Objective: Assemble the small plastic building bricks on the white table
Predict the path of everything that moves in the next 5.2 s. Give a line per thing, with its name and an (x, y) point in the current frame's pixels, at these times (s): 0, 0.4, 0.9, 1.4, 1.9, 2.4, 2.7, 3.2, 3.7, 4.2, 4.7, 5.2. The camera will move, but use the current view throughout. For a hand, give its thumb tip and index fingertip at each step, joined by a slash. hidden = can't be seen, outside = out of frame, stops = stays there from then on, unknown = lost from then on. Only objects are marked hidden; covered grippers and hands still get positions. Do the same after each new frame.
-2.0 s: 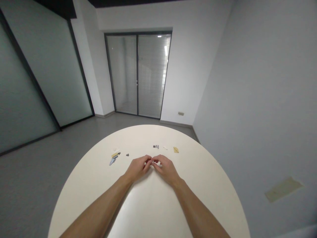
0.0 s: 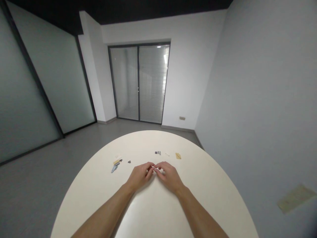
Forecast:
small white brick assembly: (154, 167) (156, 168) (155, 168) (168, 159) (169, 154) stops
flat tan building brick: (116, 162) (116, 162) (116, 162) (116, 162) (116, 162) (116, 162) (116, 162) (116, 162) hidden hidden hidden (131, 156)
left hand: (153, 169)/(156, 168) (153, 169)/(156, 168) (152, 169)/(154, 169) (152, 172)/(155, 172) (152, 172)/(155, 172) (152, 172)/(155, 172) (152, 172)/(154, 172) (152, 172)/(154, 171) (133, 161)/(127, 155) (132, 161)/(130, 154) (126, 158)/(128, 155) (132, 158)/(134, 153)
right hand: (156, 170)/(155, 169) (156, 170)/(155, 169) (156, 170)/(155, 169) (169, 161)/(168, 158) (170, 154)/(169, 152) (171, 153)/(170, 152) (171, 154)/(171, 154) (172, 156)/(171, 154) (172, 162)/(170, 161) (169, 165)/(168, 163) stops

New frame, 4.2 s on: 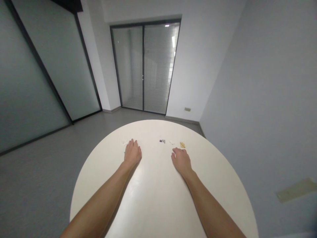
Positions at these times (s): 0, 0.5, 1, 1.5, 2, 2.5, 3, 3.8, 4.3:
flat tan building brick: hidden hidden (138, 142) (159, 155) (160, 153) stops
left hand: (139, 147)/(136, 141) (133, 144)/(135, 141) (139, 145)/(140, 141) (157, 158)/(162, 155) (156, 155)/(159, 153) stops
right hand: (174, 153)/(173, 151) (174, 154)/(173, 151) (174, 154)/(173, 151) (162, 159)/(158, 156) (164, 155)/(161, 152) stops

